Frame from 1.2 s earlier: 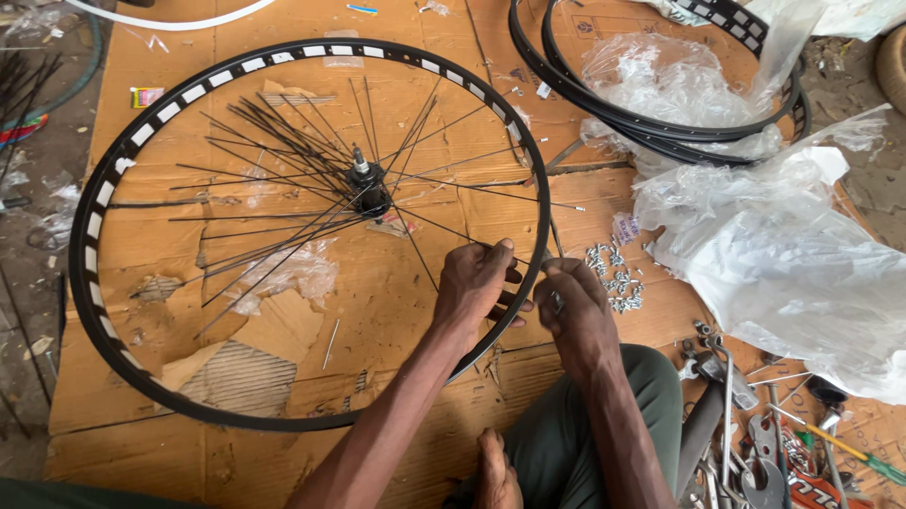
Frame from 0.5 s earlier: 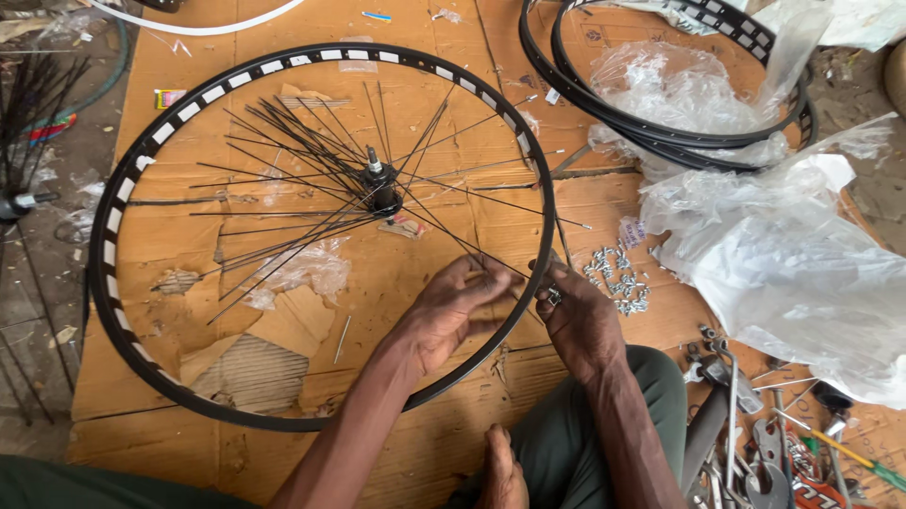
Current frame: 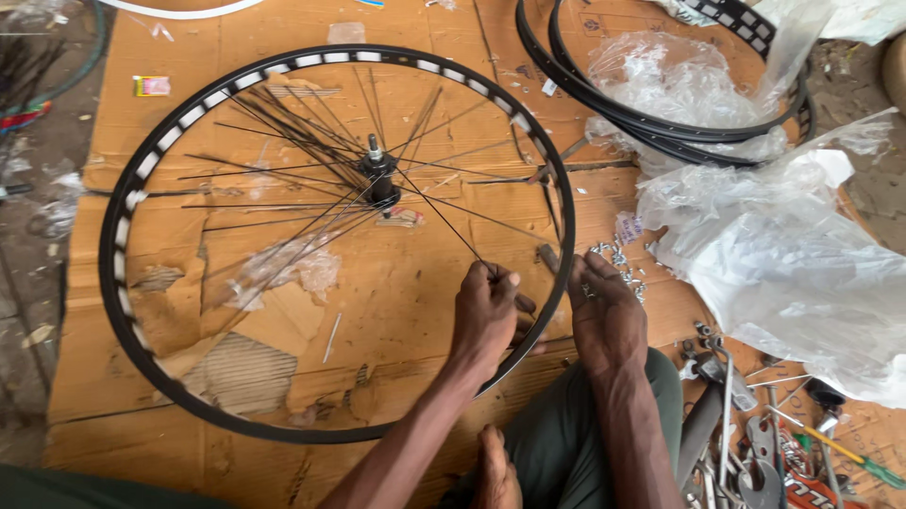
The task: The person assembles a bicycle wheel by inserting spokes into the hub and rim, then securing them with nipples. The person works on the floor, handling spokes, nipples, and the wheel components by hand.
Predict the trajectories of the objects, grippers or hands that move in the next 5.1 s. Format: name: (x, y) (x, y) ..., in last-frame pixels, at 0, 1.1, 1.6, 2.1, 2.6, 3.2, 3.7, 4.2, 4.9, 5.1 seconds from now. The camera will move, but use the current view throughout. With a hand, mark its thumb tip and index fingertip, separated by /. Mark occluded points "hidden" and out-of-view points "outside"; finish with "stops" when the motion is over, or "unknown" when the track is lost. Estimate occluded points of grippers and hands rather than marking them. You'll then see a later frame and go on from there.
small handful of silver spoke nipples: (586, 291) (593, 306) (590, 307) (590, 304) (578, 317) (573, 313) (574, 316) (542, 322) hidden hidden
left hand: (516, 274)/(510, 282) (554, 254)/(535, 253) (552, 253)/(534, 257) (551, 256)/(545, 257) (550, 246)/(544, 262) (549, 255)/(538, 270) (539, 250)/(536, 269) (480, 234)/(476, 246) (482, 239)/(464, 249) (476, 229)/(467, 244)
right hand: (596, 273)/(591, 257) (601, 279)/(605, 269) (600, 270)/(593, 273) (598, 275)/(591, 266) (585, 291)/(582, 282) (599, 265)/(565, 271) (579, 290)/(571, 281) (542, 288)/(526, 284) (542, 283)/(530, 258) (537, 282)/(529, 256)

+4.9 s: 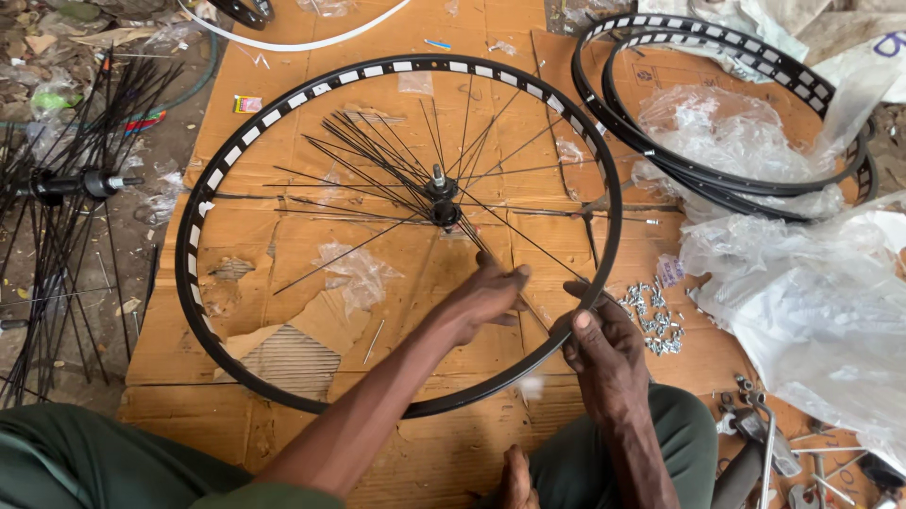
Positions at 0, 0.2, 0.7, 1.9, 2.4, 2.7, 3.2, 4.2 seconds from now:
black bicycle wheel with hub and spokes: (442, 206) (443, 203) (439, 202) (446, 199) (442, 193) (485, 210) (358, 196) (362, 206)
left hand: (522, 268)/(503, 276) (518, 258)/(507, 271) (528, 212)/(470, 196) (410, 232)/(435, 153) (396, 202)/(404, 178) (436, 208)/(447, 200) (317, 222)/(319, 181) (337, 216)/(337, 193)
right hand: (580, 313)/(570, 289) (575, 312)/(568, 287) (582, 310)/(577, 287) (586, 316)/(579, 294) (617, 308)/(603, 294) (635, 308)/(617, 290) (565, 279)/(552, 263) (572, 263)/(557, 246)

